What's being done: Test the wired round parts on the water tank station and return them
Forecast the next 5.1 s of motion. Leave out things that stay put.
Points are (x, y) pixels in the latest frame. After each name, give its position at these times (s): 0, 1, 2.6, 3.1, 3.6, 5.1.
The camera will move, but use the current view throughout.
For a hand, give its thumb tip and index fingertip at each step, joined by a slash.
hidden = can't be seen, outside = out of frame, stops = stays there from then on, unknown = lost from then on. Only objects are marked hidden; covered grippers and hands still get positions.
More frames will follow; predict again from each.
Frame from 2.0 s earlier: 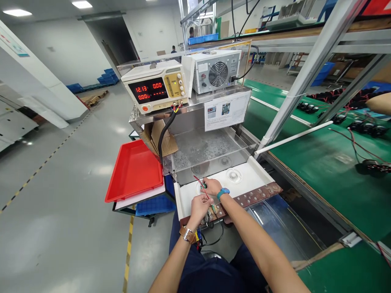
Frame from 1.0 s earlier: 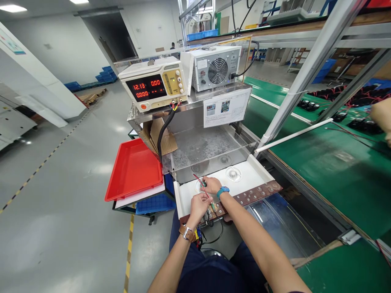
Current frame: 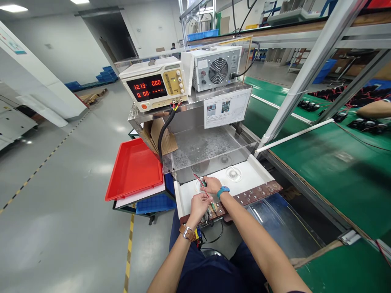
round part with red and black wires: (204, 184) (204, 184) (307, 162) outside outside hidden
round part with red and black wires: hidden hidden outside outside outside (202, 183)
left hand: (213, 197)/(211, 199) (215, 197)/(211, 199) (208, 189)/(205, 188) unknown
right hand: (201, 188)/(203, 182) (201, 188)/(203, 182) (295, 157)/(298, 160) outside outside (201, 188)/(202, 182)

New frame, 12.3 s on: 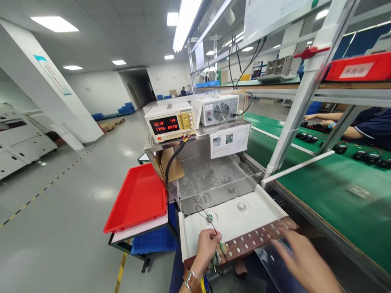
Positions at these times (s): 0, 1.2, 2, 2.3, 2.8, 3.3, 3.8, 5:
round part with red and black wires: (210, 218) (375, 204) outside stops
round part with red and black wires: hidden outside outside (258, 226) (206, 218) (207, 218) stops
right hand: (278, 245)/(273, 231) (371, 204)/(379, 204) outside (250, 227)/(251, 216) (206, 207)/(212, 216) (212, 213)/(209, 213) (211, 221)/(208, 215) (209, 222)/(211, 216)

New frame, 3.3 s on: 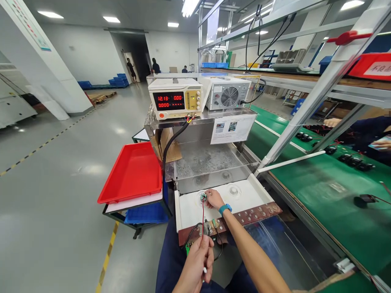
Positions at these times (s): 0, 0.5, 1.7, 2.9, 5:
left hand: (207, 234)/(212, 246) (211, 236)/(216, 246) (214, 209)/(208, 218) (215, 211)/(209, 220) unknown
right hand: (207, 194)/(203, 194) (204, 201)/(202, 196) stops

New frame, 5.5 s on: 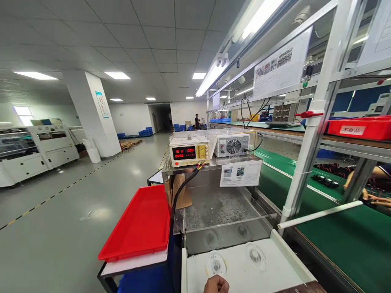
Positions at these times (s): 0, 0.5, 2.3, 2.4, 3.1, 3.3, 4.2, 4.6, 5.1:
round part with red and black wires: hidden (284, 285) (217, 263) (217, 265) (221, 260) stops

